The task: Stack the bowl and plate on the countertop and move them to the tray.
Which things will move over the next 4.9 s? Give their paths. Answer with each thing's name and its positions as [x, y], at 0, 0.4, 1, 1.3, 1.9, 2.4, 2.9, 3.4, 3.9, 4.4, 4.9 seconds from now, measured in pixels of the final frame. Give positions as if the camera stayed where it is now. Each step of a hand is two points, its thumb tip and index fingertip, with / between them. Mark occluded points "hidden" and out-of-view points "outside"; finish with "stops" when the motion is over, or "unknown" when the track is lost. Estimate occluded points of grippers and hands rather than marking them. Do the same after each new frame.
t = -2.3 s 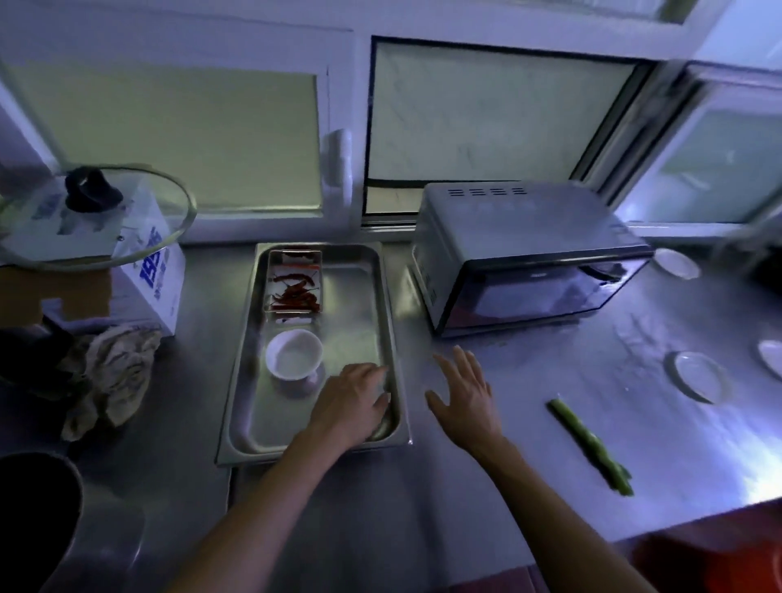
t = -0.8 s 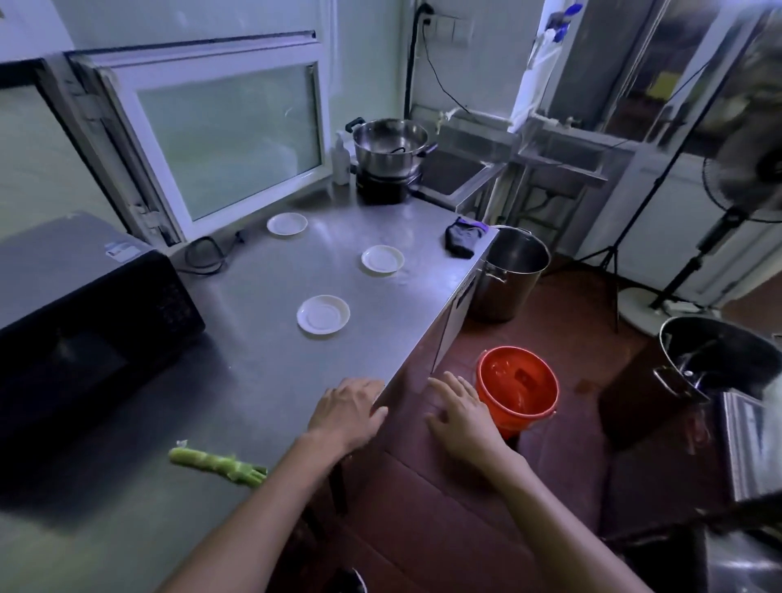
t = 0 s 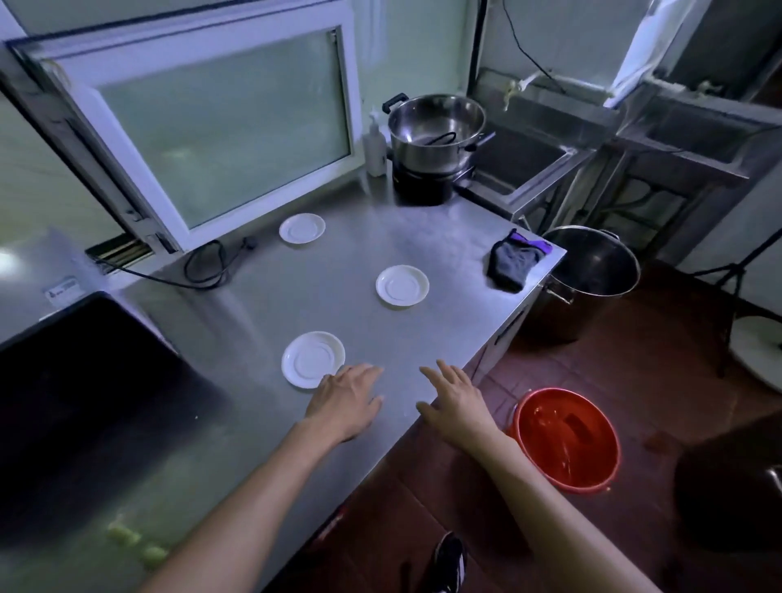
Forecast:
small white plate: [314, 359] [314, 359] [314, 359] [314, 359] [328, 346] [353, 318] [352, 318] [323, 357] [236, 520] outside outside
small white plate: [402, 285] [402, 285] [402, 285] [402, 285] [402, 285] [399, 287] [396, 291] [368, 312] [279, 406] outside outside
left hand: [381, 393]/[379, 363] [374, 370]/[365, 346] [341, 357]/[320, 327] [346, 365]/[313, 326] [359, 352]/[327, 321] [386, 324]/[352, 292] [385, 319]/[347, 291] [361, 349]/[312, 326] [288, 489]/[206, 481] outside outside
right hand: [420, 402]/[424, 364] [411, 369]/[409, 337] [375, 337]/[369, 315] [369, 331]/[360, 311] [378, 316]/[367, 298] [392, 307]/[384, 270] [394, 312]/[378, 275] [373, 338]/[345, 301] [297, 449]/[246, 402] outside outside

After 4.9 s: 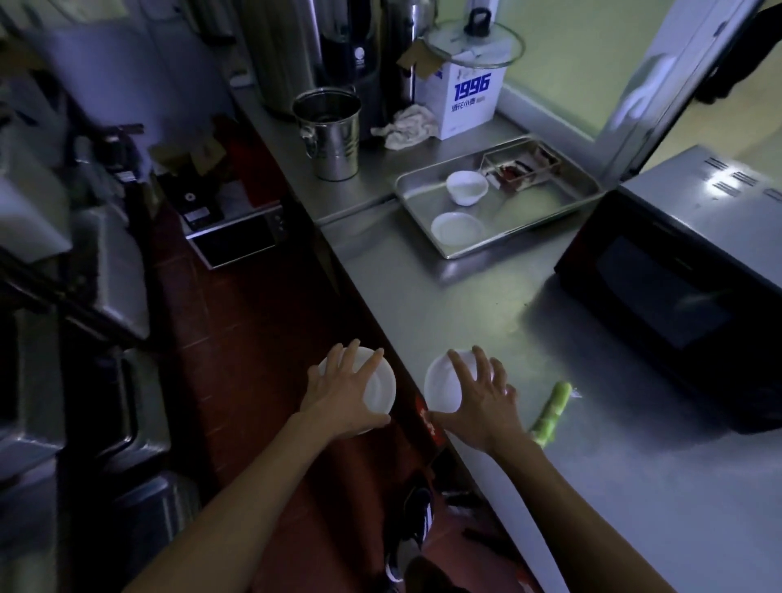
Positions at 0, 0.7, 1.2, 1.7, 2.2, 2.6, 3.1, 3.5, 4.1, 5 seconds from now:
small white plate: [359, 384] [306, 282] [316, 233] [402, 195] [450, 194] [457, 210] [461, 223] [459, 221] [446, 211] hidden
small white plate: [461, 386] [402, 277] [408, 255] [467, 235] [498, 234] [499, 237] [500, 238] [496, 229] [465, 213] [455, 232]
left hand: [391, 420]/[379, 346] [331, 311]/[326, 257] [334, 261]/[342, 217] [409, 227]/[428, 187] [450, 225]/[477, 191] [456, 239]/[486, 213] [457, 249]/[488, 227] [461, 243]/[479, 225] [431, 200]/[439, 192] [424, 201]/[436, 196]
right hand: [426, 416]/[454, 351] [369, 300]/[397, 251] [371, 270]/[411, 230] [431, 240]/[478, 212] [461, 232]/[512, 212] [463, 229]/[515, 215] [466, 226]/[519, 220] [464, 215]/[514, 213] [437, 208]/[478, 194] [432, 220]/[465, 215]

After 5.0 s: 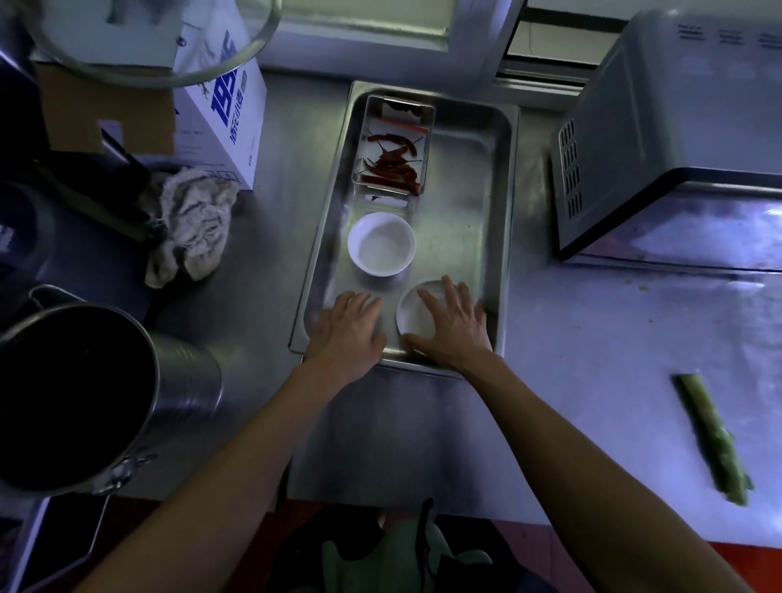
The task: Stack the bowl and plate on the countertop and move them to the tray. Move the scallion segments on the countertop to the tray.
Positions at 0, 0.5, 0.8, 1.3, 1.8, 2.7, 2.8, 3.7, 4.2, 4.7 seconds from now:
left hand: [380, 333]/[376, 304] [481, 327]/[483, 289] [598, 384]/[609, 337] outside outside outside outside outside outside outside
right hand: [404, 338]/[423, 287] [533, 347]/[554, 311] [657, 429]/[682, 393] outside outside outside outside outside outside outside

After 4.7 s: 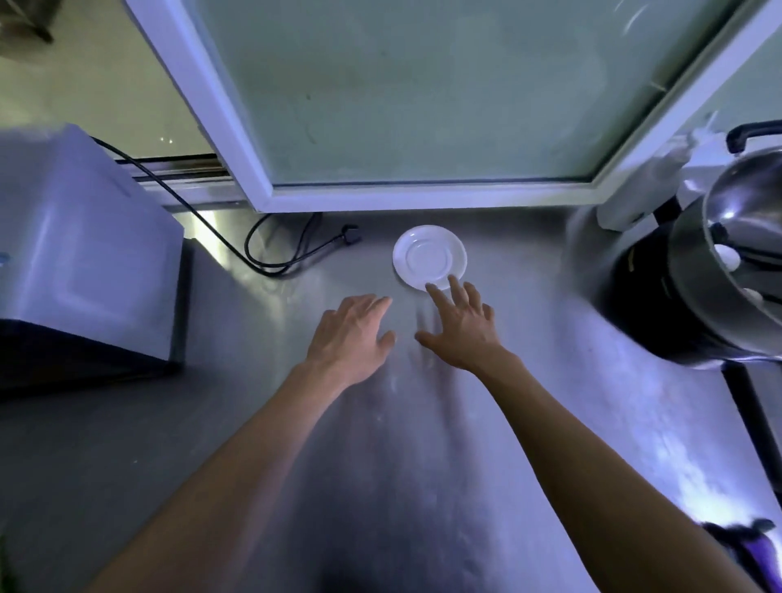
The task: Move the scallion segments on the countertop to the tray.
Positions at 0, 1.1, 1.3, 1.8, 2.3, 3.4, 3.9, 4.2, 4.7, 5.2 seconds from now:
small white plate: [429, 258] [421, 270] [419, 297] [376, 364] [236, 496] outside [61, 576] [64, 565] outside outside
left hand: [390, 330]/[385, 294] [380, 300]/[372, 278] [371, 317]/[361, 295] [306, 407]/[290, 367] [150, 592]/[121, 544] outside outside outside outside outside
right hand: [418, 331]/[432, 281] [395, 301]/[414, 242] [390, 330]/[408, 267] [348, 417]/[358, 330] [219, 575]/[202, 464] outside outside/[41, 545] outside/[45, 535] outside outside

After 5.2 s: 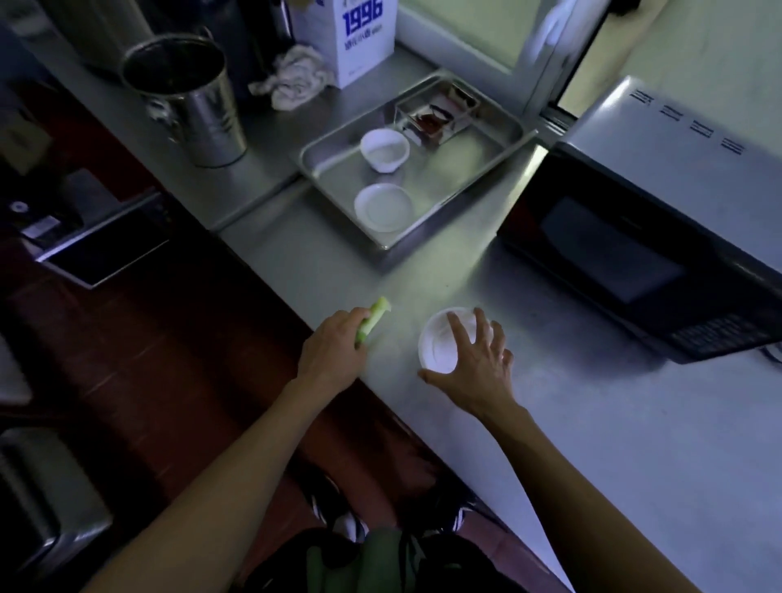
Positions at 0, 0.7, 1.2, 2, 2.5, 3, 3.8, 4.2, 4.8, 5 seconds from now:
small white plate: [455, 344] [384, 229] [383, 190] [385, 207] stops
green scallion segments: [363, 330] [308, 217] [332, 160] [356, 151] [360, 161] [393, 186] [401, 204] [384, 203] stops
left hand: [360, 343]/[366, 316] [301, 224]/[311, 199] [325, 165]/[338, 142] [347, 150]/[365, 135] [350, 161]/[369, 144] [382, 185]/[402, 171] [390, 206]/[404, 197] [390, 211]/[404, 199] [402, 226]/[420, 215] [415, 271]/[437, 260]
right hand: [418, 375]/[454, 314] [349, 250]/[386, 199] [355, 206]/[393, 163] [349, 203]/[394, 186] [357, 204]/[399, 186] [389, 207]/[420, 183] [409, 230]/[440, 214] [417, 232]/[446, 213] [432, 262]/[469, 249] [434, 309]/[478, 303]

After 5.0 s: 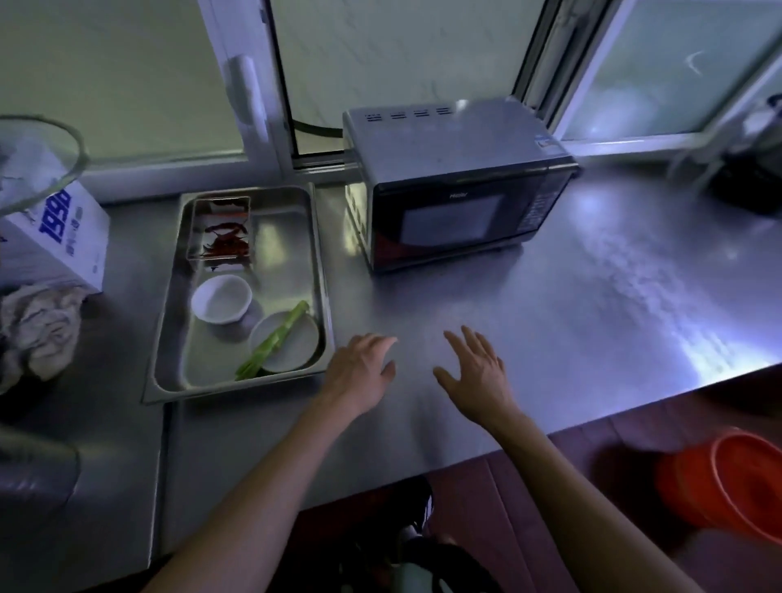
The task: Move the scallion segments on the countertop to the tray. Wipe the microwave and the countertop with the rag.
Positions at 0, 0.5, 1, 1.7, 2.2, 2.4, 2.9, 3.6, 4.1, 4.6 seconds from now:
left hand: [394, 360]/[392, 335] [549, 375]/[549, 354] [761, 400]/[759, 381] outside outside outside outside outside outside outside
right hand: [435, 366]/[448, 329] [598, 406]/[619, 378] outside outside outside outside outside outside outside outside

